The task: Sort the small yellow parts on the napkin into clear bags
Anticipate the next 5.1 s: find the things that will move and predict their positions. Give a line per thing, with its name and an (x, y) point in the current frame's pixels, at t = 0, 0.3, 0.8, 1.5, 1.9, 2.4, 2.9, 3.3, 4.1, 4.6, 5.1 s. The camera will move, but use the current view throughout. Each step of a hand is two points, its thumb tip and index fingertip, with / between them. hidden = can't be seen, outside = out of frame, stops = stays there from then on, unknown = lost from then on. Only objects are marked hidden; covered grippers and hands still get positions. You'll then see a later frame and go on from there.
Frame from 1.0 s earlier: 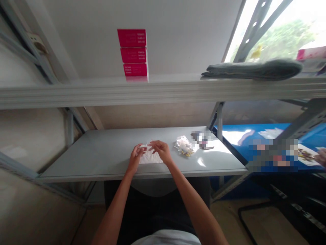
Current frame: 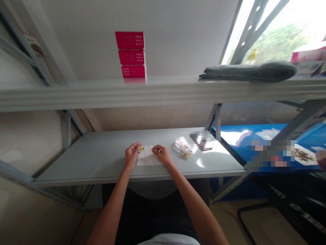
small clear zip bag: (146, 151) (145, 151) (147, 152) (147, 152) (149, 154) (149, 153) (148, 152) (125, 152) (124, 152) stops
small clear zip bag: hidden hidden hidden hidden hidden hidden hidden hidden (186, 149) (152, 154) (145, 156)
left hand: (141, 146)/(140, 142) (140, 146)/(138, 141) (144, 145)/(144, 145) (143, 142)/(142, 142) (147, 151)/(146, 150) (146, 151)/(146, 149) (144, 150)/(142, 146) (121, 154)/(121, 151) (133, 160)/(137, 156) (149, 152)/(147, 146) (140, 152)/(138, 150)
right hand: (153, 149)/(153, 150) (154, 150)/(153, 151) (153, 149)/(152, 150) (153, 150)/(152, 150) (153, 150)/(152, 151) (152, 149)/(152, 150) (154, 147)/(153, 147) (183, 145)/(184, 140) (188, 143)/(189, 143) (160, 147)/(161, 142) (153, 155)/(156, 151)

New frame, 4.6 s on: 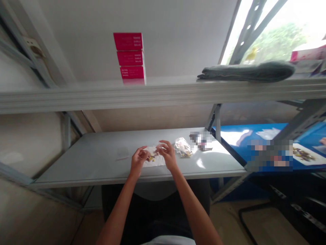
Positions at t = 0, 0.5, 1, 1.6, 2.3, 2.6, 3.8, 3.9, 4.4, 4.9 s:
small clear zip bag: (152, 154) (145, 157) (144, 159) (144, 160) (146, 161) (147, 159) (148, 152) (149, 153) (146, 154) (144, 154)
left hand: (149, 152)/(146, 146) (139, 153)/(138, 151) (142, 156)/(143, 156) (145, 157)/(145, 160) (146, 156)/(145, 160) (147, 157)/(146, 160) (146, 150)/(142, 143) (147, 150)/(144, 145) (141, 150)/(141, 148) (139, 149)/(138, 146)
right hand: (159, 148)/(160, 142) (153, 155)/(156, 152) (147, 156)/(146, 156) (145, 160)/(146, 163) (148, 159)/(147, 162) (152, 157)/(151, 159) (152, 149)/(153, 150) (154, 147)/(156, 149) (152, 151)/(155, 145) (152, 153)/(150, 150)

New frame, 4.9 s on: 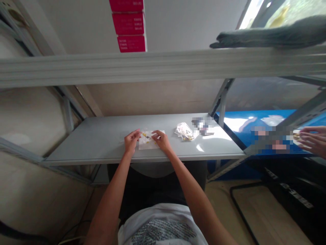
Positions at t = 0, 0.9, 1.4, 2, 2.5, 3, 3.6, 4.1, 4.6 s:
small clear zip bag: (146, 137) (149, 137) (148, 138) (126, 132) (127, 137) stops
small clear zip bag: hidden hidden hidden hidden (182, 131) (155, 136) (148, 148) (146, 144) (148, 146)
left hand: (141, 133)/(139, 130) (147, 137)/(147, 133) (146, 137)/(146, 137) (121, 137)/(123, 133) (127, 140)/(131, 136) (149, 137)/(150, 133) (150, 144)/(151, 139) (139, 137)/(140, 138) (148, 142)/(143, 148)
right hand: (153, 137)/(151, 134) (153, 134)/(151, 136) (152, 134)/(150, 134) (180, 132)/(181, 126) (187, 131)/(185, 128) (163, 131)/(159, 131) (153, 139)/(152, 148) (154, 140)/(153, 143) (149, 144)/(149, 146)

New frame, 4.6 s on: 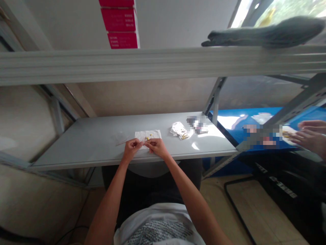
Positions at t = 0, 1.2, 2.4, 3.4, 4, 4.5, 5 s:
small clear zip bag: (144, 146) (145, 144) (145, 138) (142, 136) (137, 126) (113, 133) (117, 136)
left hand: (143, 142)/(139, 148) (145, 143)/(142, 148) (143, 140)/(140, 136) (138, 130)/(135, 126) (136, 129)/(135, 129) (114, 136)/(112, 131) (116, 138)/(115, 131)
right hand: (144, 144)/(144, 146) (144, 144)/(147, 147) (151, 137)/(145, 136) (149, 135)/(149, 135) (154, 131)/(153, 131) (179, 131)/(183, 124) (181, 133)/(180, 132)

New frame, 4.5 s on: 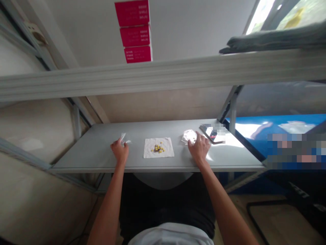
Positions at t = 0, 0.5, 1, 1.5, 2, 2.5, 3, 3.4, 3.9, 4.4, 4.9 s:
small clear zip bag: hidden hidden (190, 139) (191, 140) (190, 140) (165, 148) (166, 152) (164, 150) (160, 147) (152, 143) (154, 146)
left hand: (126, 142)/(123, 137) (127, 145)/(127, 137) (131, 146)/(130, 140) (129, 144)/(129, 139) (129, 143)/(131, 139) (160, 144)/(160, 145) (168, 146)/(165, 151) (164, 144)/(161, 151) (158, 144)/(156, 150) (146, 139)/(145, 136) (149, 140)/(147, 140)
right hand: (192, 140)/(196, 133) (194, 142)/(192, 140) (195, 141)/(193, 140) (199, 138)/(201, 135) (200, 136)/(198, 135) (166, 141)/(164, 141) (164, 152)/(166, 153) (167, 148)/(165, 154) (163, 145)/(161, 144) (160, 136)/(159, 137) (160, 141)/(160, 143)

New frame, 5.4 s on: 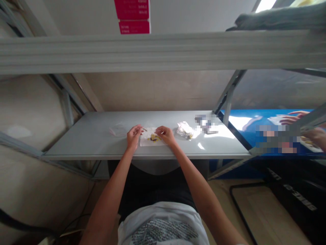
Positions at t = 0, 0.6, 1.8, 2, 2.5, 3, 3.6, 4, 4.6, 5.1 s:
small clear zip bag: (148, 133) (150, 133) (121, 131) stops
small clear zip bag: hidden hidden hidden hidden (182, 127) (165, 131) (160, 146) (173, 156) (171, 153) (154, 141)
left hand: (142, 128)/(141, 126) (145, 130)/(143, 125) (117, 130)/(118, 128) (120, 129)/(117, 122) (130, 131)/(123, 126) (149, 133)/(151, 132) (164, 145)/(163, 149) (176, 154)/(175, 163) (167, 155)/(165, 162) (151, 143)/(151, 143)
right hand: (156, 132)/(156, 132) (156, 131)/(155, 133) (166, 128)/(163, 128) (185, 126)/(182, 124) (179, 128)/(181, 126) (169, 124)/(169, 124) (163, 139)/(162, 135) (175, 159)/(174, 161) (176, 152)/(174, 152) (160, 139)/(157, 140)

